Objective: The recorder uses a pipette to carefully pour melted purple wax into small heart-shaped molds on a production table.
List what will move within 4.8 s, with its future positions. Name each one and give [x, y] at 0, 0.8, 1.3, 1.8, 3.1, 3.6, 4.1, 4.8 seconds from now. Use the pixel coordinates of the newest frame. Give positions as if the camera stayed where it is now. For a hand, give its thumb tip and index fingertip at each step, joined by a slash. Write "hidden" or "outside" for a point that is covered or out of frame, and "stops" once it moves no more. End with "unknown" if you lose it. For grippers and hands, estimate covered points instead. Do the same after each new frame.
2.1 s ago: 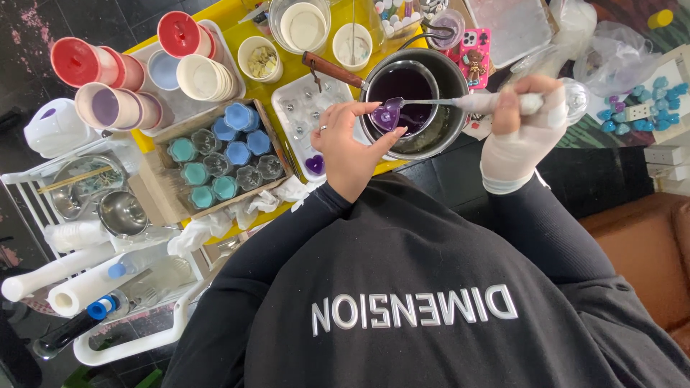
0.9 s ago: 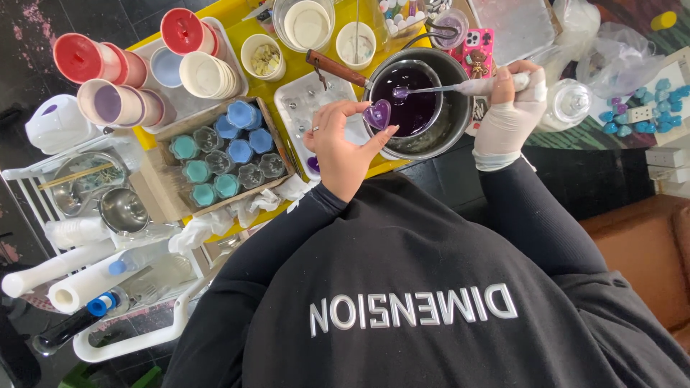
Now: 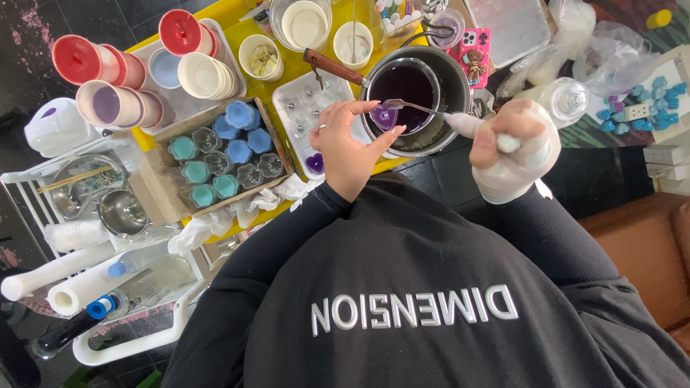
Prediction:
small clear heart-shaped mold: [384, 115] [368, 114] [380, 114] [385, 115] [379, 115] stops
long metal spoon with white handle: [453, 121] [449, 94] [470, 89] [456, 120] [466, 93] [447, 122] [459, 92] [461, 91]
left hand: [398, 132]/[372, 109] [384, 128]/[356, 111] [395, 130]/[368, 110] [400, 132]/[373, 110] [394, 131]/[367, 110] stops
right hand: [490, 122]/[499, 118] [488, 76]/[490, 77] [524, 63]/[520, 70] [496, 118]/[504, 115] [521, 73]/[517, 70] [485, 119]/[495, 116] [494, 81]/[498, 79] [513, 68]/[510, 73]

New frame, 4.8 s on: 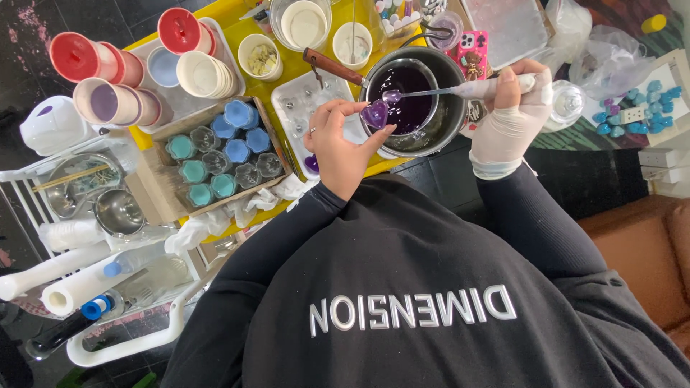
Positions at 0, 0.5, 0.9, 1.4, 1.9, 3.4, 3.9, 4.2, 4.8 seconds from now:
long metal spoon with white handle: [459, 91] [446, 115] [465, 99] [454, 91] [461, 99] [460, 88] [458, 103] [450, 120] [460, 94]
right hand: [511, 68]/[507, 73] [485, 109]/[491, 106] [508, 94]/[516, 92] [496, 76]/[496, 76] [514, 79]/[512, 81] [504, 73]/[505, 73] [507, 88]/[509, 86] [490, 121]/[500, 116] [496, 87]/[502, 87]

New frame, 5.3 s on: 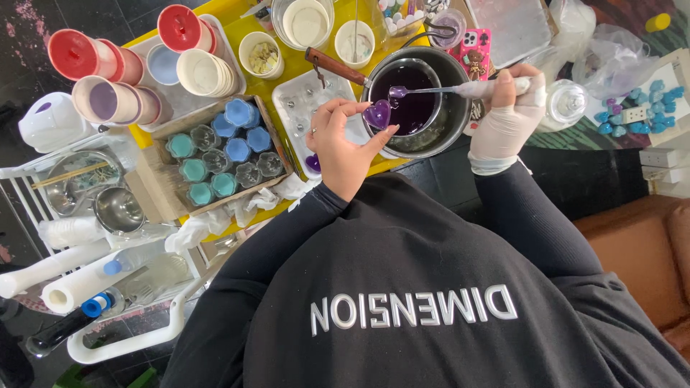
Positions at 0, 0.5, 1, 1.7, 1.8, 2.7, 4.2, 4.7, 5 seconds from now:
long metal spoon with white handle: [459, 89] [457, 106] [464, 106] [457, 88] [461, 87] [447, 126] [452, 105] [455, 110] [456, 95]
right hand: [505, 75]/[508, 72] [505, 92]/[510, 88] [501, 106]/[507, 107] [500, 74]/[502, 72] [507, 72]/[504, 76] [480, 132]/[488, 131] [498, 95]/[502, 91] [490, 116]/[500, 107] [491, 85]/[496, 85]

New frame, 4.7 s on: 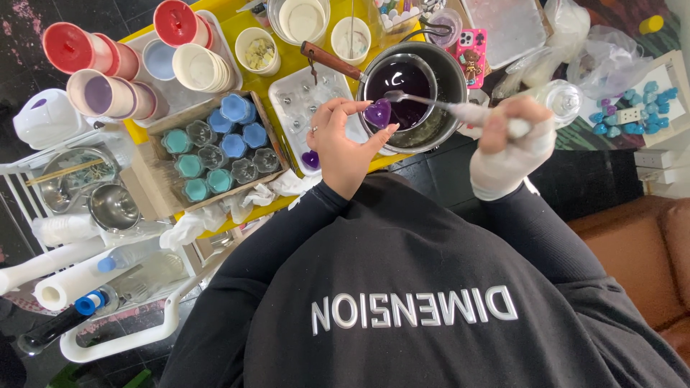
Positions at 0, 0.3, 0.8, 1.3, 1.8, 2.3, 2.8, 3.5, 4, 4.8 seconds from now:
long metal spoon with white handle: [456, 110] [456, 95] [454, 88] [452, 110] [466, 98] [451, 91] [461, 98] [456, 111] [451, 89] [455, 109]
right hand: [490, 116]/[500, 107] [491, 86]/[496, 85] [499, 71]/[499, 72] [498, 102]/[505, 94] [507, 98]/[516, 96] [488, 76]/[489, 77] [516, 80]/[515, 82] [476, 120]/[492, 113] [490, 72]/[493, 74] [501, 97]/[507, 90]

